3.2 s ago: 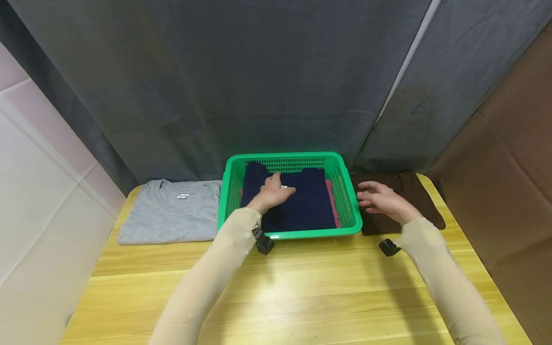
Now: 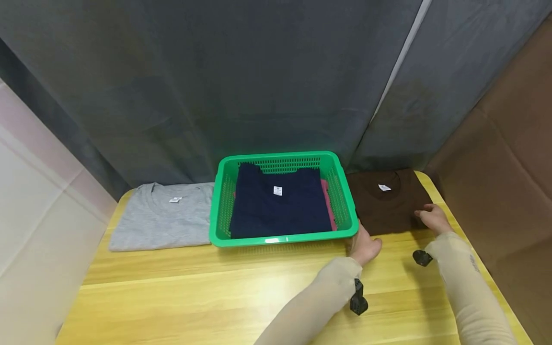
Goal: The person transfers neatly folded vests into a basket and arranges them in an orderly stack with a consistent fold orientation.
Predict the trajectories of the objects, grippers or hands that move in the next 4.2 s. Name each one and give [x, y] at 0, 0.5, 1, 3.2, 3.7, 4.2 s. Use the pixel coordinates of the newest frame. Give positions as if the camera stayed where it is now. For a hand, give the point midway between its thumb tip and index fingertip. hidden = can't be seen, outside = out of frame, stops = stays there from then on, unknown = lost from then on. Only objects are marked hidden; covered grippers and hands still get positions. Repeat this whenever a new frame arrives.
folded brown vest: [391, 202] [391, 202] [390, 201] [392, 210] [392, 212] [392, 216]
left hand: [355, 225] [354, 223] [354, 221] [354, 218] [350, 217] [348, 217]

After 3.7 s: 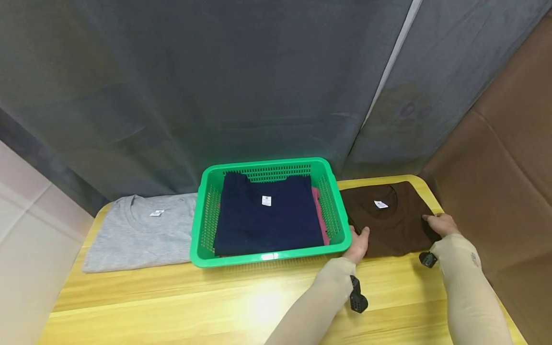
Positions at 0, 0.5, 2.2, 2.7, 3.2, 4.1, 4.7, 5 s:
folded brown vest: [387, 219] [387, 223] [399, 221] [406, 212] [408, 203] [394, 194] [378, 192] hidden
left hand: [344, 224] [342, 223] [358, 215] [361, 205] [360, 194] [338, 187] [320, 186] unknown
right hand: [415, 218] [412, 216] [423, 206] [430, 196] [431, 188] [420, 184] [406, 185] unknown

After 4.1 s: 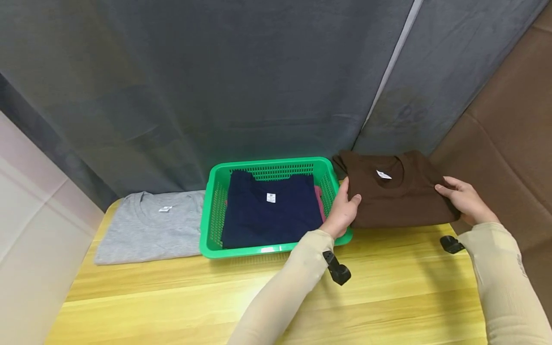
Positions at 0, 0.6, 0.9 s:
folded brown vest: [393, 191] [378, 189] hidden
left hand: [340, 184] [323, 183] unknown
right hand: [417, 182] [404, 182] unknown

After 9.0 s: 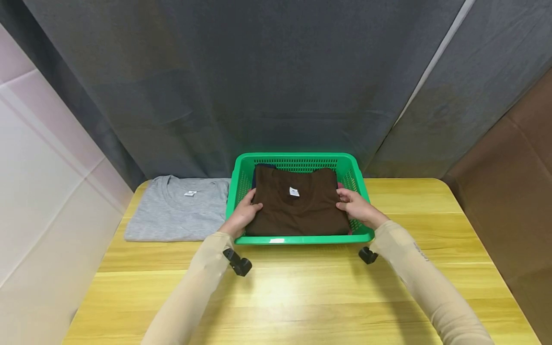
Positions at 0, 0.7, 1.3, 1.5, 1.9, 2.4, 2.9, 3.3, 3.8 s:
left hand: [250, 194] [249, 194] [246, 196] [246, 196] [245, 198] [242, 201] [233, 197] [220, 194] unknown

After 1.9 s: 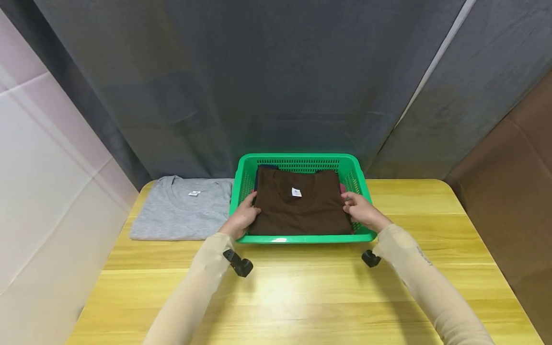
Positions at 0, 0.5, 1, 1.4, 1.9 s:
left hand: [248, 198] [245, 201] [237, 197] [224, 194] unknown

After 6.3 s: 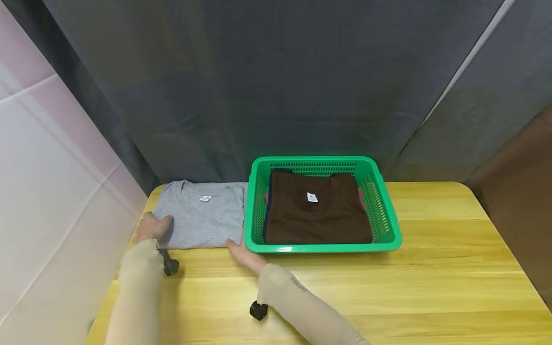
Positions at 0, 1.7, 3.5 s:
folded gray vest: [199, 215] [198, 228] [198, 229]

